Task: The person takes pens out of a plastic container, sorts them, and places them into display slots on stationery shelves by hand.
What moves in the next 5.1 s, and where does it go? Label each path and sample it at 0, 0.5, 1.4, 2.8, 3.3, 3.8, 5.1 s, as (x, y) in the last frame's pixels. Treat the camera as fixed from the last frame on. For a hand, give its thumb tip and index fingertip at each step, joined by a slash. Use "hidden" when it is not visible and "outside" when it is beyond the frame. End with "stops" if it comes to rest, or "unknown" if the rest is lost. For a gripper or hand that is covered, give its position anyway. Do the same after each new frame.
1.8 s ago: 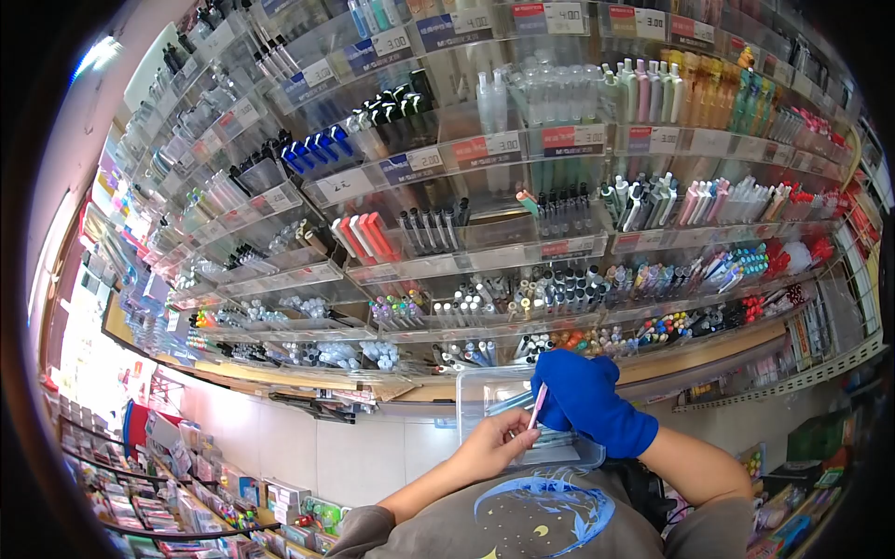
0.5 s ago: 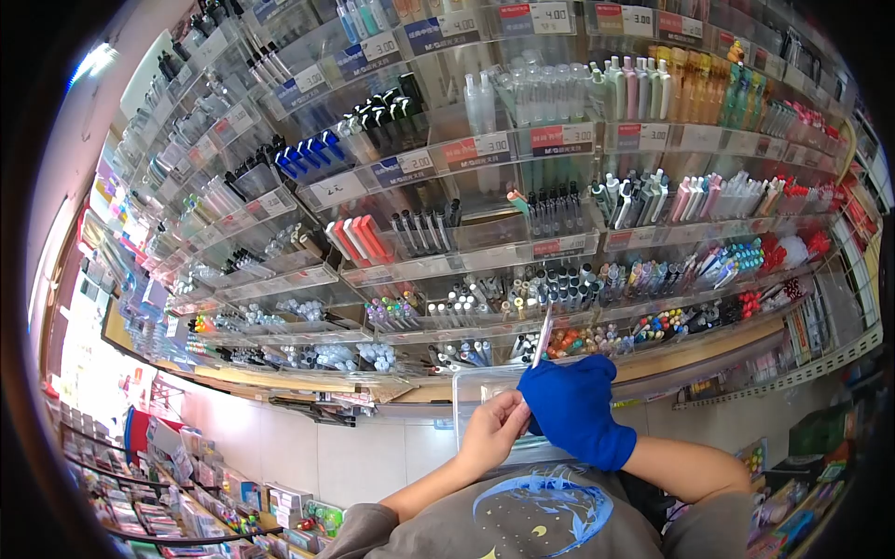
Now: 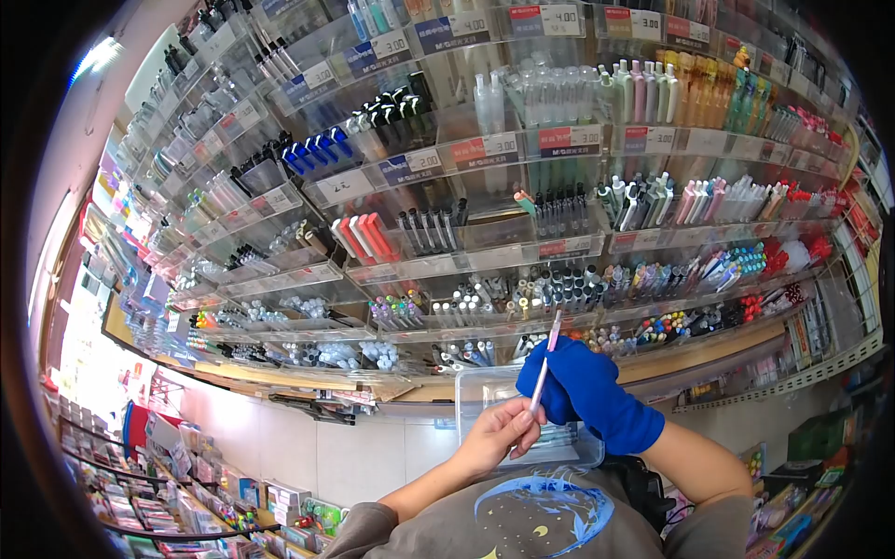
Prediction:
pink pen: (545, 366) (534, 355) (432, 362) (470, 386) (486, 398) (224, 149) (349, 25)
left hand: (530, 411)/(543, 421) (530, 408)/(542, 418) (391, 336)/(406, 342) (436, 371)/(450, 371) (455, 396)/(463, 392) (161, 188)/(176, 161) (340, 41)/(319, 2)
right hand: (546, 362)/(543, 378) (533, 390)/(538, 388) (537, 417)/(546, 421) (514, 412)/(525, 431) (533, 427)/(534, 427) (554, 432)/(546, 412) (552, 404)/(551, 394)

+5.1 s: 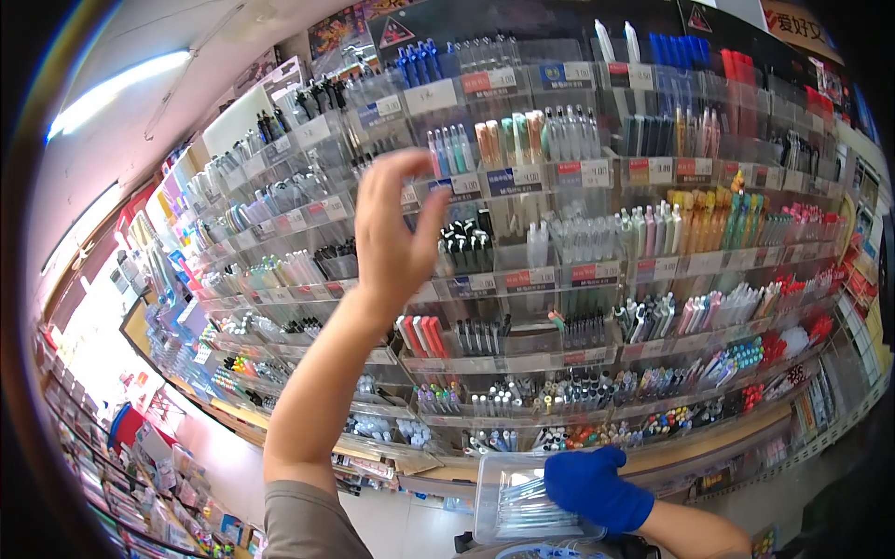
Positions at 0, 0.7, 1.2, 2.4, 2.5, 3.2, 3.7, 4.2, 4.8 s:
left hand: (440, 190)/(429, 157) (522, 508)/(528, 505) (522, 506)/(527, 503) (536, 507)/(534, 506) (531, 510)/(529, 508) (528, 516)/(532, 510) (543, 512)/(541, 512) (552, 507)/(550, 516) (545, 500)/(543, 508)
right hand: (564, 483)/(563, 475) (570, 466)/(573, 463) (566, 461)/(572, 459) (566, 465)/(571, 463) (565, 465)/(571, 463) (567, 465)/(572, 464) (534, 477)/(526, 471) (556, 458)/(544, 451) (540, 478)/(533, 470)

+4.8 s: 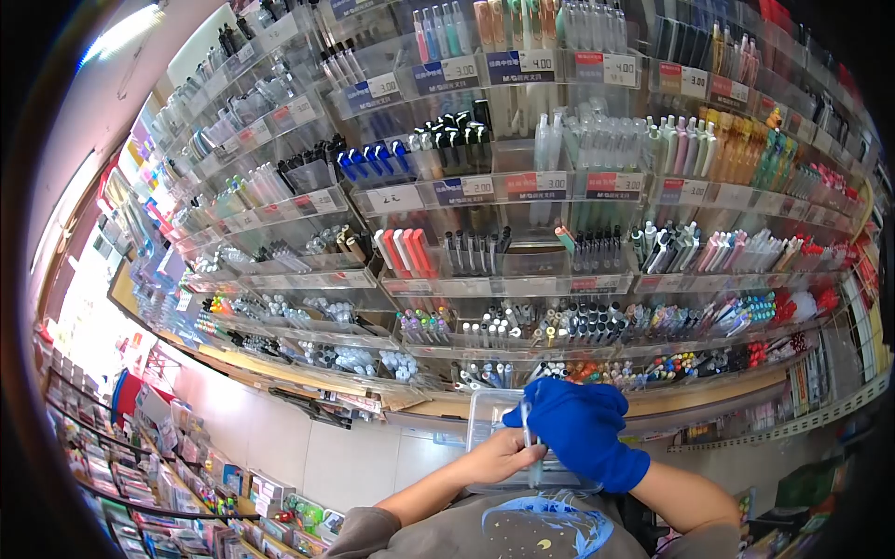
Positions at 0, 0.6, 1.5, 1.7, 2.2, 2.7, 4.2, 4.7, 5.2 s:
pair of teal and white pens: (533, 444) (535, 398) (541, 411) (539, 418) (540, 429) (539, 394) (502, 385) (508, 402) (468, 377)
left hand: (544, 449)/(540, 457) (537, 426)/(536, 423) (542, 430)/(539, 446) (543, 429)/(538, 440) (524, 433)/(565, 429) (535, 423)/(543, 424) (446, 361)/(456, 361) (468, 388)/(467, 393) (413, 362)/(409, 371)
right hand: (538, 423)/(531, 413) (539, 408)/(535, 401) (552, 393)/(537, 392) (550, 397)/(540, 402) (545, 393)/(538, 401) (582, 349)/(572, 352) (526, 418)/(533, 442) (532, 422)/(538, 431) (559, 412)/(563, 414)

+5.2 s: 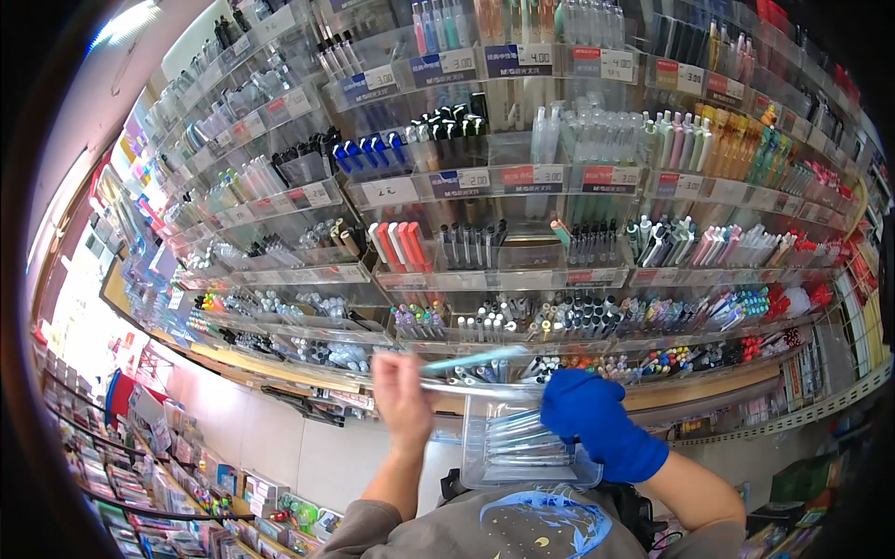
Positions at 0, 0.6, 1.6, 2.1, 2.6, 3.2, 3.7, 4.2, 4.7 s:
pair of teal and white pens: (464, 372) (492, 398) (286, 230) outside (394, 6) (401, 29) (406, 36) stops
left hand: (408, 357)/(404, 366) (460, 370)/(453, 370) (261, 209)/(273, 206) outside (409, 13)/(404, 14) (408, 8)/(407, 15) (404, 24)/(402, 28) outside outside
right hand: (555, 407)/(560, 409) (526, 395)/(526, 423) (562, 417)/(547, 410) (557, 417)/(542, 412) (555, 417)/(542, 413) stops

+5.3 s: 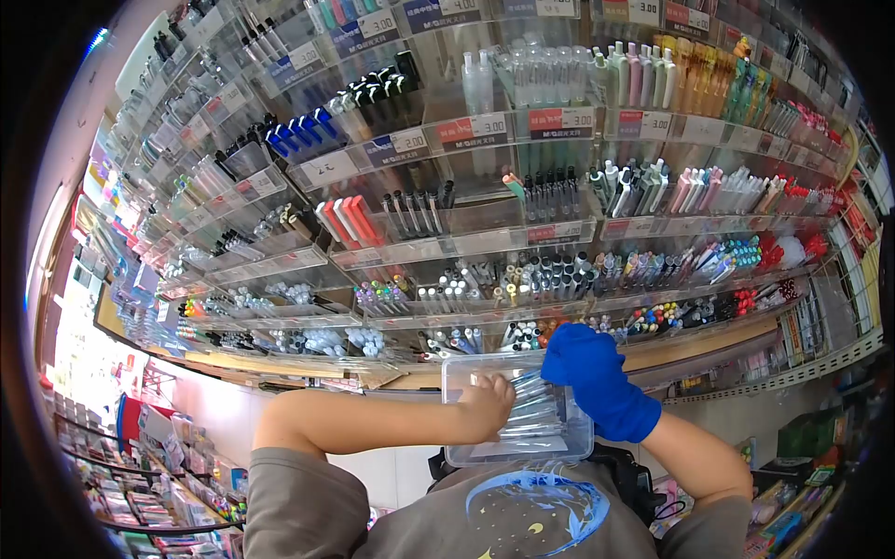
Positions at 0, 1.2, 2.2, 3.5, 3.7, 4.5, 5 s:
bunch of pale pens: (529, 411) (501, 399) (495, 418) (477, 408) (472, 393) (394, 360) (395, 362)
blue pen: hidden (522, 406) (510, 420) (504, 406) (496, 387) (462, 381) (468, 395)
left hand: (492, 434)/(505, 383) (512, 433)/(528, 408) (517, 442)/(522, 429) (506, 425)/(505, 411) (510, 412)/(507, 399) (434, 358)/(423, 349) (444, 371)/(425, 358)
right hand: (550, 361)/(555, 357) (580, 320)/(569, 342) (524, 361)/(515, 354) (529, 349)/(518, 368) (510, 386)/(512, 383) (524, 417)/(535, 417) (494, 386)/(491, 407)

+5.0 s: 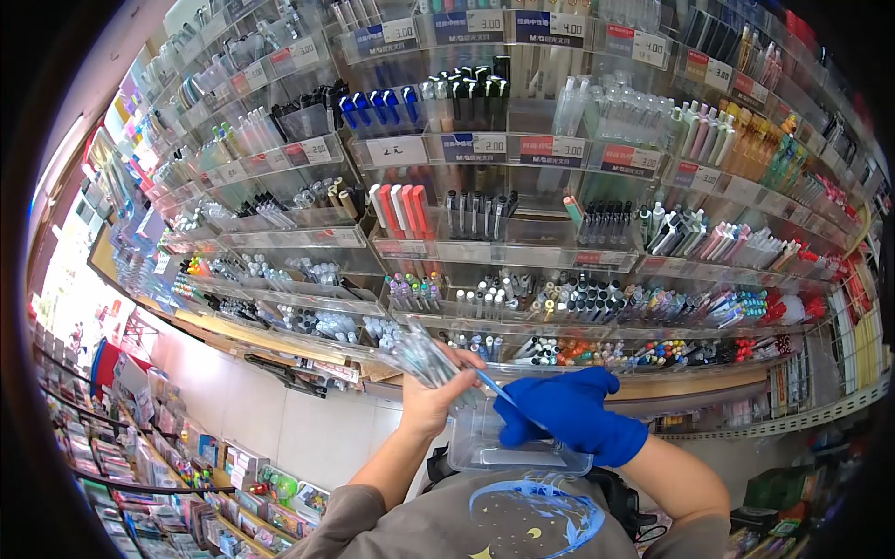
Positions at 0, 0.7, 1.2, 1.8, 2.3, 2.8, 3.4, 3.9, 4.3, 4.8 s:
bunch of pale pens: (427, 359) (406, 378) (494, 390) (491, 407) (493, 397) (495, 393) (489, 390) (383, 348) (432, 364) (495, 384)
blue pen: (510, 401) (501, 380) (539, 437) stops
white pen: hidden hidden hidden (525, 415) (534, 399) (541, 392) (550, 359) (452, 366) (491, 393) (512, 371)
left hand: (473, 375)/(455, 359) (450, 376)/(434, 365) (514, 418)/(517, 405) (514, 425)/(518, 418) (528, 416)/(524, 410) (534, 411)/(530, 406) (525, 409)/(521, 406) (413, 346)/(406, 335) (470, 380)/(464, 368) (512, 413)/(509, 400)
right hand: (519, 395)/(511, 416) (562, 409)/(565, 402) (534, 383)/(524, 376) (541, 387)/(535, 393) (538, 386)/(542, 387) (542, 376)/(538, 382) (538, 394)/(538, 401) (544, 428)/(549, 423) (523, 409)/(524, 431) (559, 372)/(553, 386)

